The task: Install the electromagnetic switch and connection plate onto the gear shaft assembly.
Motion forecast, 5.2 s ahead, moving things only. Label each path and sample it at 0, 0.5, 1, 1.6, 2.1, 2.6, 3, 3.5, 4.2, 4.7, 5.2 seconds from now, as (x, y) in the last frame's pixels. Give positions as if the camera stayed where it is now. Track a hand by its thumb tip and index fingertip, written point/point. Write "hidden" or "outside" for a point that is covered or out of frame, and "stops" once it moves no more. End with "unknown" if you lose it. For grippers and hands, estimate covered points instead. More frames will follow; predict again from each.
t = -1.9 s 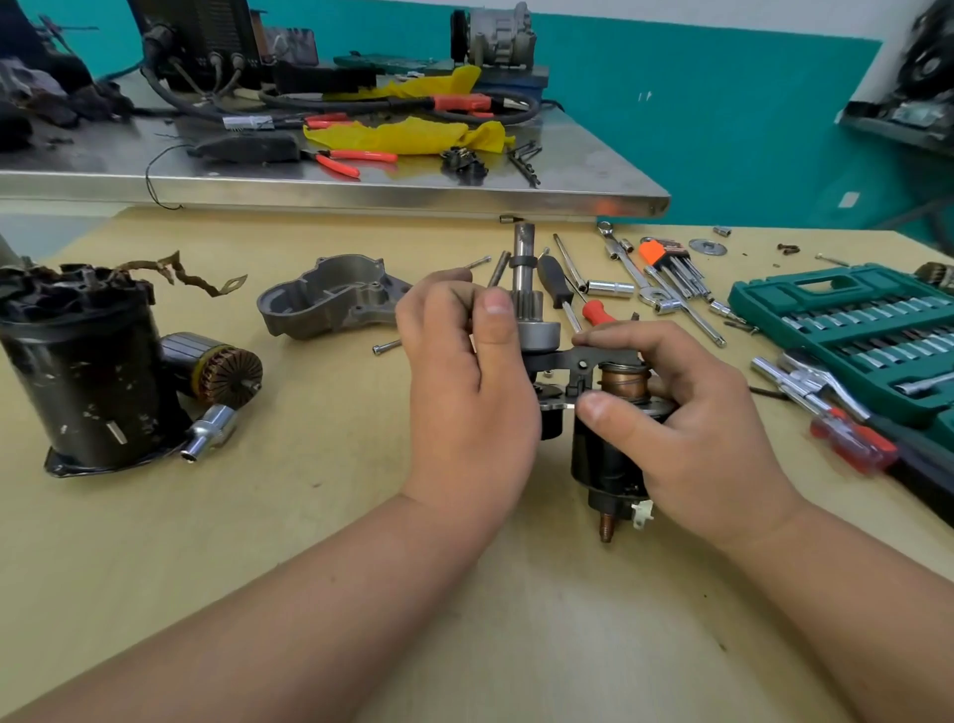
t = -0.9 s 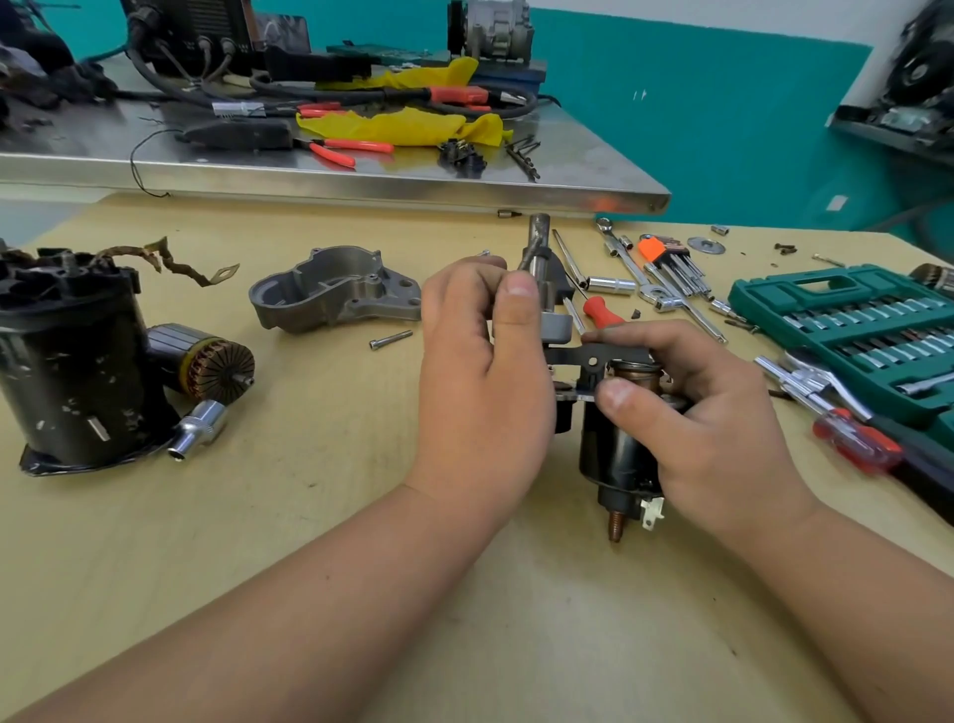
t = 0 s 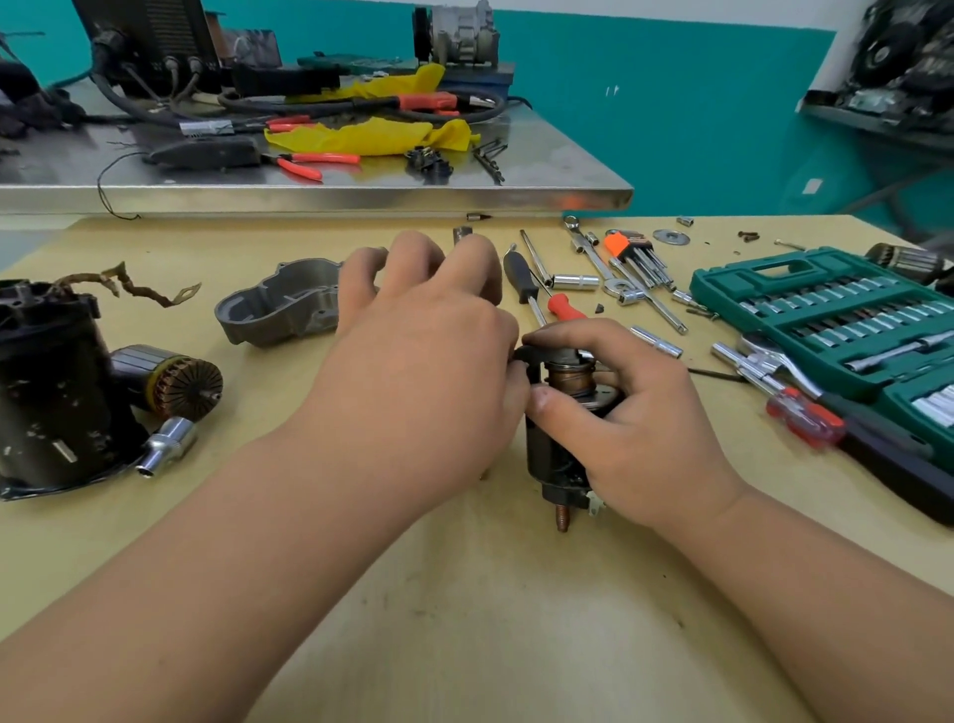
gear shaft assembly with solenoid switch and plate: (544, 388) (532, 390) (524, 393) (534, 393) (553, 383) (541, 361) (513, 382) (507, 380) (493, 384) stops
left hand: (534, 340)/(503, 355) (547, 343)/(513, 371) (551, 379)/(502, 351) (543, 403)/(529, 301) (581, 437)/(578, 324) (564, 439)/(518, 329) (525, 447)/(514, 347) (545, 406)/(498, 343) (461, 365)/(434, 279) (507, 335)/(528, 325) (498, 333)/(516, 319)
right hand: (524, 387)/(523, 335) (517, 395)/(513, 343) (513, 400)/(510, 348) (536, 437)/(551, 313) (529, 462)/(542, 325) (562, 361)/(566, 296) (545, 389)/(533, 336) (560, 347)/(534, 310) (484, 444)/(521, 330) (489, 435)/(524, 336) (484, 434)/(518, 331)

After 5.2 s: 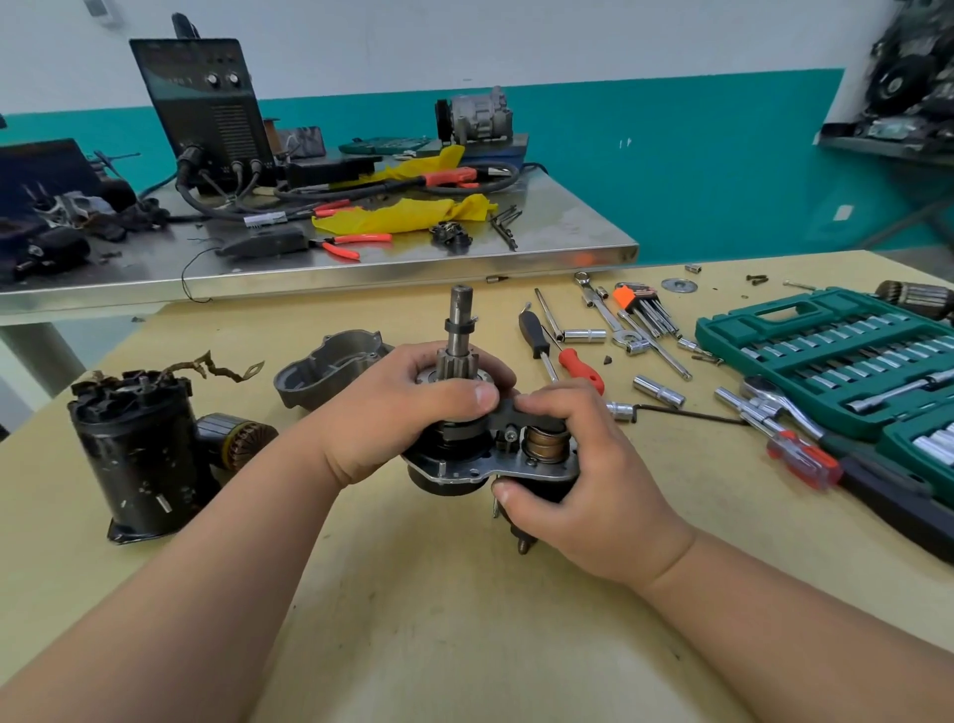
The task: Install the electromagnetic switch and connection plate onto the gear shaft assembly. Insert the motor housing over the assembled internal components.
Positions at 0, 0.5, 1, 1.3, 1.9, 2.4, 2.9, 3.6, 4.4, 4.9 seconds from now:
gear shaft assembly with solenoid switch and plate: (492, 441) (492, 445) (324, 467) (254, 508) (267, 502) (241, 505) (232, 487) (277, 496) (402, 507) (405, 496)
round black end cap: hidden hidden hidden (449, 438) (440, 434) (468, 415) (442, 428) (377, 462) hidden hidden
grey cast metal drive housing: (331, 370) (331, 370) (331, 370) (331, 370) (331, 370) (331, 370) (333, 373) (313, 399) stops
long thin through bolt: (495, 502) (495, 502) (495, 502) (495, 502) (495, 502) (489, 483) (469, 450) (445, 411) stops
left hand: (496, 401)/(515, 385) (465, 470)/(452, 399) (275, 404)/(342, 383) (190, 457)/(267, 449) (206, 444)/(289, 426) (181, 454)/(260, 427) (133, 435)/(240, 391) (246, 466)/(266, 415) outside outside
right hand: (494, 483)/(515, 397) (508, 484)/(513, 406) (339, 500)/(331, 415) (475, 327)/(468, 371) (421, 459)/(428, 399) (441, 425)/(454, 365) (334, 396)/(334, 352) (292, 489)/(276, 365) (409, 533)/(409, 436) (419, 515)/(416, 421)

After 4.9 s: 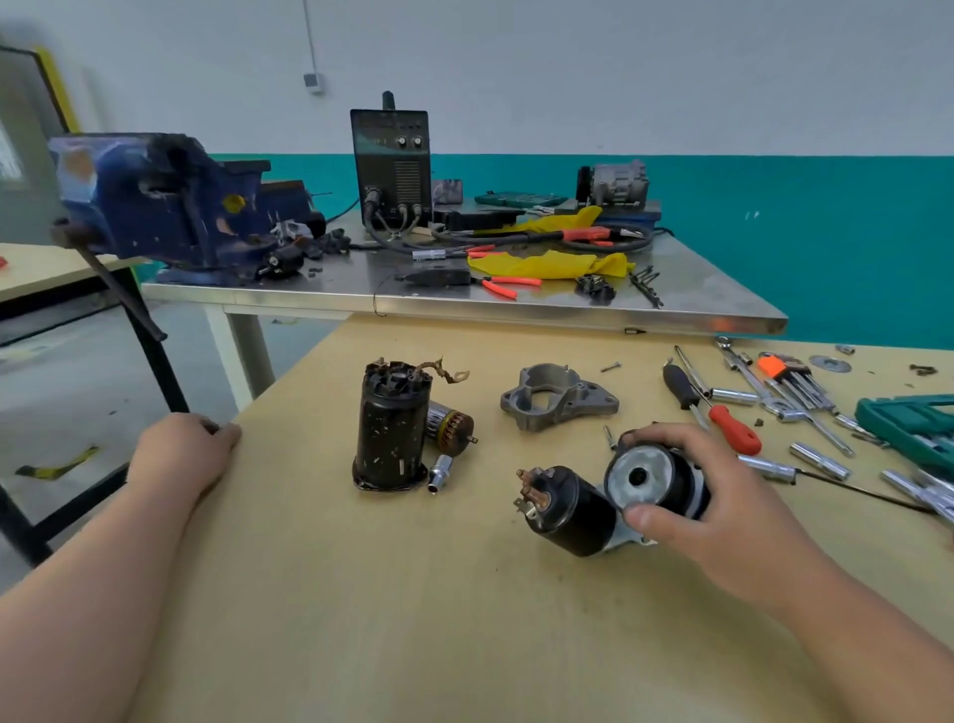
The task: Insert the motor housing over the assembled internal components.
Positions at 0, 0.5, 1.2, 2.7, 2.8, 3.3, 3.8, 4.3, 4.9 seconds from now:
gear shaft assembly with solenoid switch and plate: (611, 495) (614, 501) (622, 512) (629, 512) (624, 517) (617, 512) (628, 531) (653, 507) (728, 531)
black cylindrical motor housing with copper strap: (392, 426) (392, 426) (392, 426) (628, 412) (624, 421) (623, 419) (621, 421) (695, 398) (863, 447)
left hand: (227, 426)/(216, 449) (470, 396)/(466, 392) (421, 372)/(374, 325) (646, 366)/(585, 364) (640, 372)/(586, 371) (638, 385)/(594, 383) (577, 422)/(556, 421) (664, 468)/(607, 412) (713, 469)/(692, 408)
right hand: (619, 515)/(630, 435) (619, 514)/(633, 435) (636, 537)/(634, 440) (633, 513)/(657, 421) (635, 515)/(665, 426) (634, 487)/(647, 402) (610, 444)/(612, 431) (699, 422)/(673, 399) (830, 433)/(779, 367)

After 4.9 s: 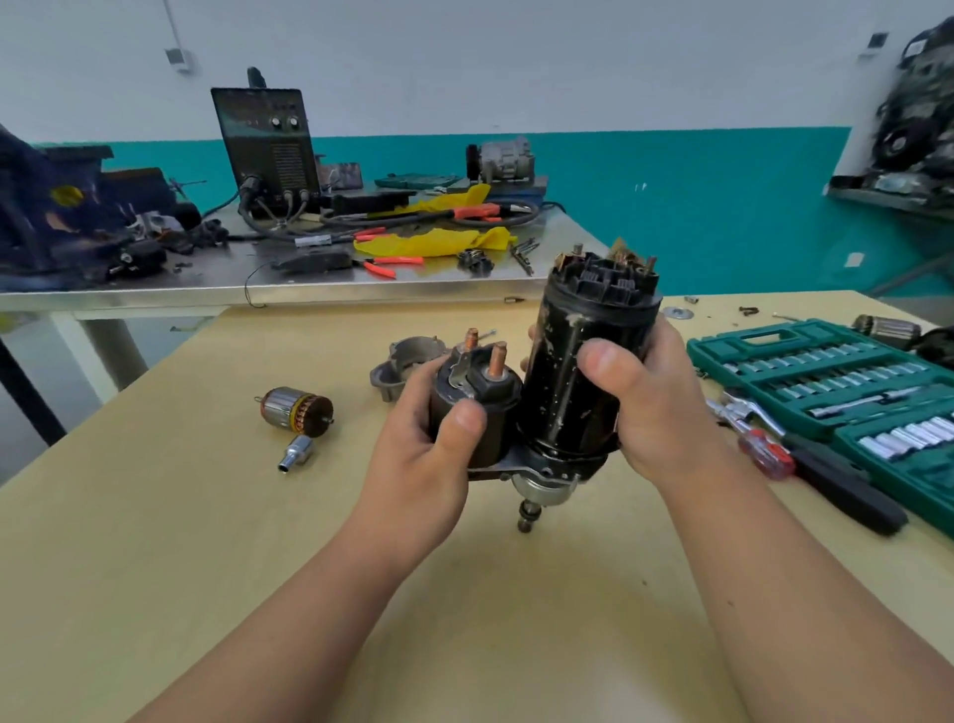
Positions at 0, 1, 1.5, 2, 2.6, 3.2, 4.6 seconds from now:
gear shaft assembly with solenoid switch and plate: (504, 455) (491, 456) (498, 434) (479, 451) (477, 451) (493, 426) (495, 422)
black cylindrical motor housing with copper strap: (586, 365) (547, 373) (582, 310) (535, 349) (533, 357) (545, 342) (553, 343)
left hand: (473, 401)/(483, 353) (493, 400)/(481, 374) (458, 401)/(467, 371) (446, 398)/(451, 364) (447, 385)/(456, 364) (453, 342)/(477, 353) (471, 337)/(486, 354)
right hand: (564, 357)/(552, 309) (544, 343)/(532, 295) (573, 230)/(561, 264) (529, 315)/(539, 263) (517, 349)/(531, 270) (522, 323)/(537, 273) (520, 349)/(537, 278)

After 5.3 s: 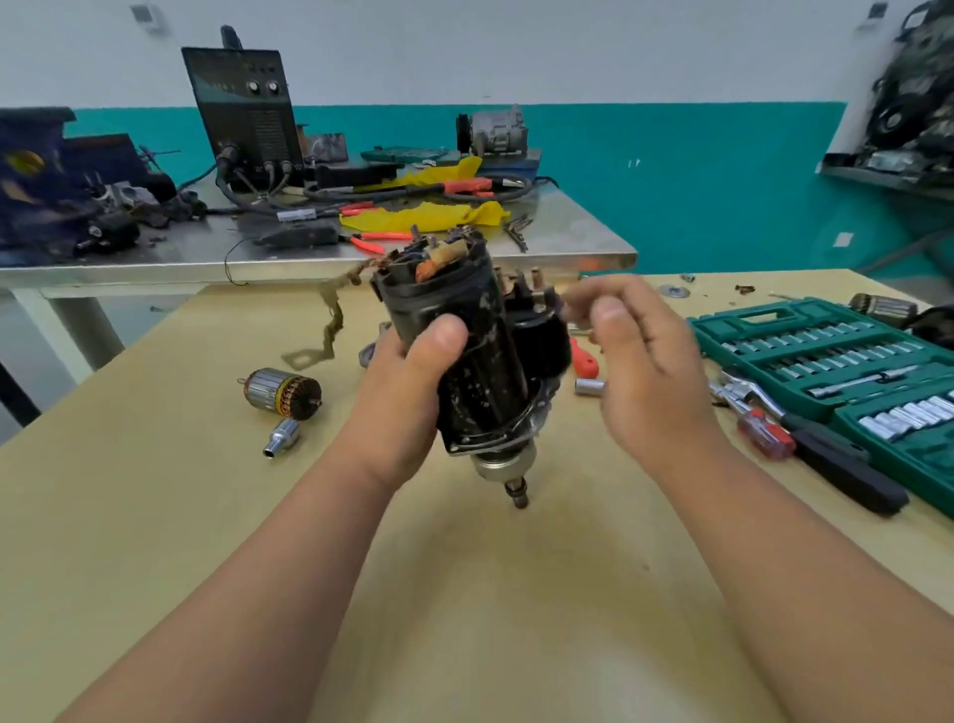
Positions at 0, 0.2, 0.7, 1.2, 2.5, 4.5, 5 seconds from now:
gear shaft assembly with solenoid switch and plate: (514, 432) (555, 423) (540, 423) (531, 430) (538, 434) (527, 464) (527, 464)
black cylindrical motor housing with copper strap: (462, 343) (522, 336) (486, 338) (483, 334) (451, 325) hidden hidden
left hand: (500, 317)/(496, 303) (565, 314)/(559, 313) (524, 319)/(502, 290) (521, 290)/(495, 257) (494, 287)/(473, 266) unknown
right hand: (590, 297)/(557, 289) (603, 304)/(557, 318) (563, 324)/(557, 337) (562, 340)/(551, 345) (557, 342)/(566, 284) unknown

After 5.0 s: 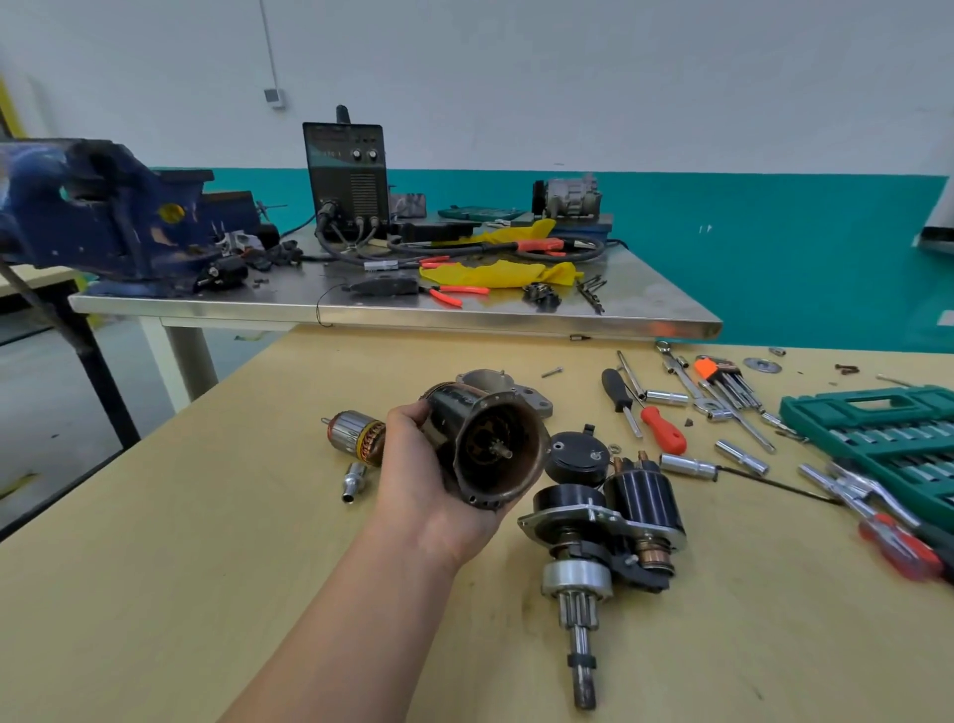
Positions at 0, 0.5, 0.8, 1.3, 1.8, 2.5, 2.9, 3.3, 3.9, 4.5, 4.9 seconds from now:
gear shaft assembly with solenoid switch and plate: (596, 540) (596, 540) (594, 533) (596, 521) (585, 532) (586, 535) (582, 529) (579, 529) (597, 511) (600, 507) (595, 500)
black cylindrical motor housing with copper strap: hidden hidden (477, 424) (464, 410) (516, 404) (548, 418) (542, 411) (534, 416) (548, 431) (560, 414) (544, 411)

